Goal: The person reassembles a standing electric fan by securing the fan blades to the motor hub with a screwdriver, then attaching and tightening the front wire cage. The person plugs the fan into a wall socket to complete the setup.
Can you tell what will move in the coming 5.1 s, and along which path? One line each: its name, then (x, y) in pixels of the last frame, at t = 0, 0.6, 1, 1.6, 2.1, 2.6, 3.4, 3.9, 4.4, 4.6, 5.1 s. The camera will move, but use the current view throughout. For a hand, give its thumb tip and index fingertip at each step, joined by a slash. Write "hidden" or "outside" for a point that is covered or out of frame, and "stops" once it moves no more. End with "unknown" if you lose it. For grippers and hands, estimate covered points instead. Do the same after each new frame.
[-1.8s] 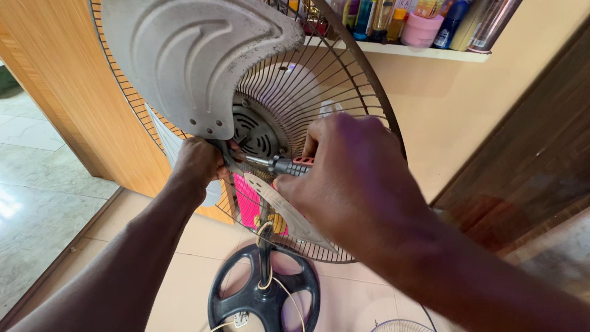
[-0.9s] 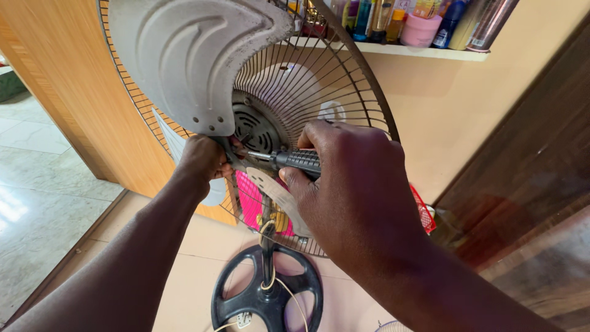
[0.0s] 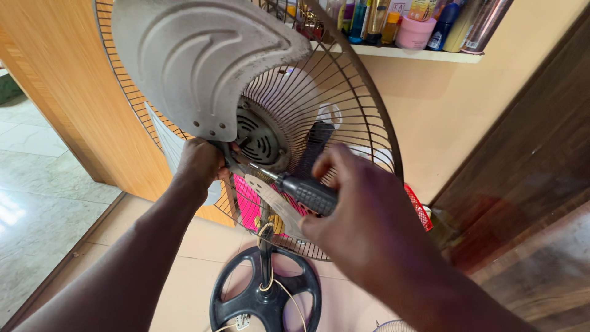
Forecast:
black and red screwdriver: (293, 184) (288, 162) (285, 154) (286, 167) (290, 171) (290, 164) (289, 165) (286, 166) (271, 154) (271, 113) (286, 62)
grey three-blade fan rotor: (219, 149) (217, 148) (218, 147) (217, 148) (218, 150) (216, 151) (216, 152) (217, 151) (221, 153) (229, 155) (262, 161)
standing fan with rear guard: (260, 140) (260, 140) (260, 140) (260, 140) (260, 140) (260, 140) (260, 140) (260, 140) (252, 133) (248, 130) (255, 129)
left hand: (219, 150)/(233, 149) (218, 141)/(231, 145) (219, 143)/(232, 145) (215, 145)/(231, 147) (218, 143)/(232, 149) (214, 144)/(229, 146) (218, 142)/(230, 151) (216, 147)/(233, 148) (220, 151)/(233, 152) (231, 163)/(243, 152) (268, 167)/(271, 155)
right hand: (302, 219)/(322, 177) (298, 176)/(322, 168) (284, 161)/(308, 156) (293, 203)/(327, 153) (292, 193)/(304, 163) (294, 184)/(310, 155) (287, 183)/(313, 158) (289, 172)/(316, 173) (260, 166)/(282, 135) (265, 129)/(271, 89) (265, 45)/(288, 1)

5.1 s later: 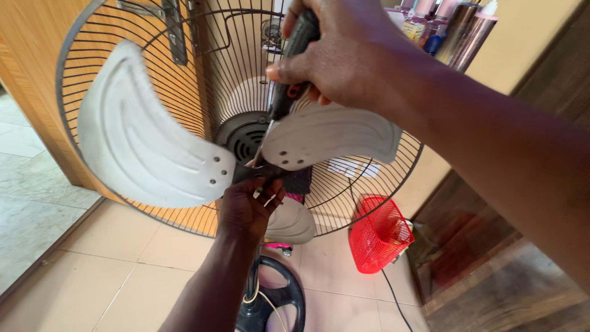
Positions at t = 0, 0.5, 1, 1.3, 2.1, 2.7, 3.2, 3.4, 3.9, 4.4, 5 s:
black and red screwdriver: (286, 88) (284, 81) (291, 101) (303, 100) (300, 104) (303, 107) (294, 115) (292, 167) (301, 196) (266, 180) (136, 222)
grey three-blade fan rotor: (254, 172) (266, 175) (274, 183) (280, 182) (286, 185) (285, 187) (285, 189) (281, 190) (276, 188) (216, 172) (227, 190)
standing fan with rear guard: (249, 143) (270, 148) (277, 152) (278, 147) (287, 152) (287, 152) (284, 152) (285, 157) (275, 153) (235, 139) (247, 145)
left hand: (260, 178)/(262, 167) (274, 182)/(269, 167) (287, 188)/(283, 174) (289, 190)/(289, 170) (292, 192)/(294, 174) (292, 194)/(291, 178) (291, 196)/(288, 181) (288, 195)/(290, 180) (286, 190)/(284, 165) (194, 144)/(212, 121) (177, 181)/(196, 180)
right hand: (268, 73)/(289, 36) (268, 54)/(278, 38) (282, 61)/(297, 72) (298, 63)/(316, 70) (293, 59)/(311, 72) (296, 63)/(317, 78) (270, 136)/(298, 110) (278, 188)/(293, 161) (286, 204)/(314, 191) (253, 189)/(275, 179) (123, 230)/(146, 217)

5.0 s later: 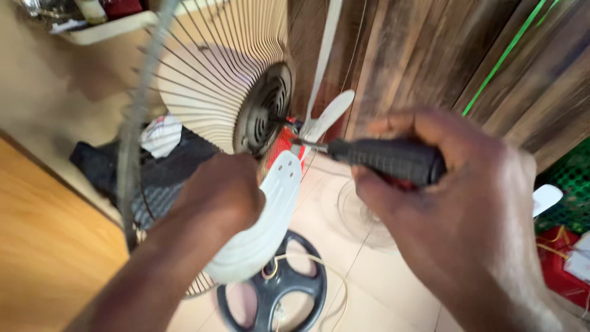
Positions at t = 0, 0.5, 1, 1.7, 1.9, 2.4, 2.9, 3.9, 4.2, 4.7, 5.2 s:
black and red screwdriver: (369, 155) (366, 253) (460, 207) (395, 23) (349, 27) (342, 0) (312, 7) (332, 51) (335, 49) (337, 49) (338, 57)
grey three-blade fan rotor: (295, 148) (274, 192) (315, 158) (283, 123) (257, 144) (275, 156) (272, 132) (259, 132) stops
standing fan with rear guard: (261, 113) (245, 143) (277, 129) (249, 93) (227, 113) (248, 125) (246, 108) (252, 108) stops
left hand: (246, 193)/(247, 183) (241, 226)/(235, 208) (312, 256)/(316, 258) (233, 177)/(234, 172) (235, 173)/(237, 171) (242, 195)/(253, 196) (260, 144)/(280, 154) (271, 136)/(259, 140) (270, 137)/(261, 140) stops
right hand: (362, 174)/(376, 140) (403, 241)/(385, 249) (508, 197)/(489, 216) (408, 64)/(408, 48) (382, 52)/(374, 31) (354, 5)/outside (326, 3)/outside (341, 57)/(327, 38) (346, 56)/(334, 36) (347, 57)/(337, 38) (349, 64)/(339, 47)

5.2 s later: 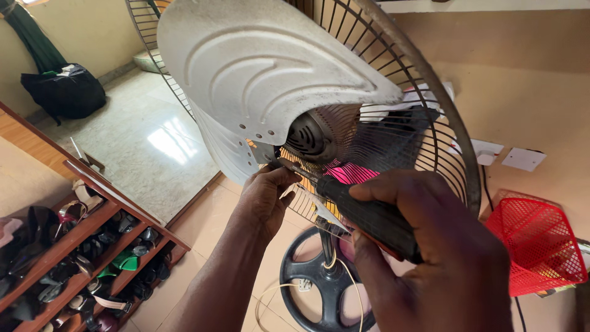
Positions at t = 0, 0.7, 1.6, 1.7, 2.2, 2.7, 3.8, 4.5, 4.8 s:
black and red screwdriver: (346, 201) (340, 196) (334, 181) (332, 179) (329, 181) (324, 182) (325, 187) (342, 206) (325, 210)
left hand: (292, 173)/(292, 166) (295, 175)/(294, 164) (244, 148)/(268, 161) (249, 146)/(280, 160) (255, 146)/(281, 152) (257, 148)/(282, 156) (262, 148)/(284, 154) (266, 147)/(283, 151) (258, 149)/(278, 149)
right hand: (361, 234)/(367, 193) (348, 228)/(358, 187) (353, 213)/(361, 168) (349, 213)/(355, 168) (348, 218)/(356, 175) (346, 198)/(353, 184) (326, 206)/(348, 194) (361, 192)/(356, 214) (324, 225)/(332, 225)

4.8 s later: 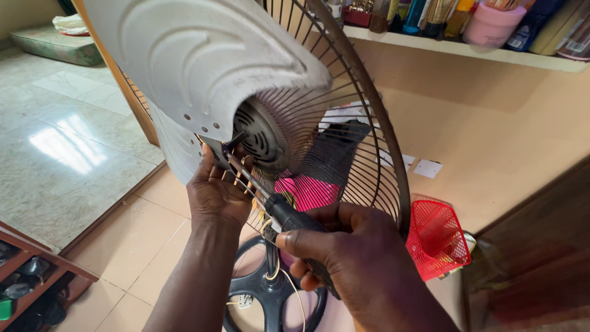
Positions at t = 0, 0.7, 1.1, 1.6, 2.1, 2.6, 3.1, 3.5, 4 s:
black and red screwdriver: (286, 218) (269, 203) (271, 209) (281, 226) (268, 231) (266, 211) (269, 207) (262, 249) (230, 292)
grey three-blade fan rotor: (213, 149) (212, 153) (204, 152) (208, 153) (208, 154) (208, 152) (207, 150) (216, 143) (223, 135)
left hand: (205, 146)/(228, 148) (201, 149)/(223, 151) (196, 148)/(217, 149) (200, 151)/(216, 152) (201, 152)/(216, 146) (201, 152)/(218, 148) (201, 150)/(219, 150) (210, 141)/(236, 148) (239, 213)/(257, 219)
right hand: (285, 235)/(292, 234) (271, 227)/(287, 199) (261, 217)/(289, 201) (306, 202)/(293, 220) (291, 252)/(308, 249) (280, 250)/(300, 208) (286, 211)/(300, 220) (303, 211)/(284, 239) (254, 264)/(272, 255)

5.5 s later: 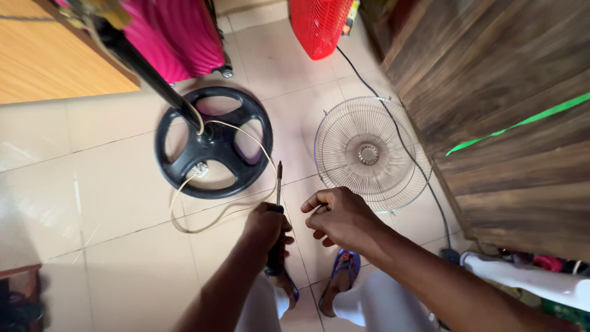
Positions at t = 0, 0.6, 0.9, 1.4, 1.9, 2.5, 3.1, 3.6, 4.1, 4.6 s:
black and red screwdriver: (277, 217) (294, 191) (297, 199) (293, 214) (293, 214) (293, 214) (293, 214) hidden hidden hidden
round front wire cage: (369, 154) (369, 154) (369, 154) (369, 154) (359, 155) (358, 161) (383, 245) outside hidden hidden
left hand: (284, 224)/(281, 217) (299, 197)/(293, 195) (297, 208)/(293, 206) (313, 182)/(315, 174) (326, 184)/(331, 172) (335, 172)/(338, 174) (364, 216)/(363, 213) outside unknown
right hand: (310, 223)/(306, 215) (304, 202)/(305, 194) (308, 204)/(309, 194) (326, 194)/(329, 182) (330, 186)/(339, 168) (352, 184)/(350, 183) (398, 230)/(388, 219) outside/(272, 309) unknown

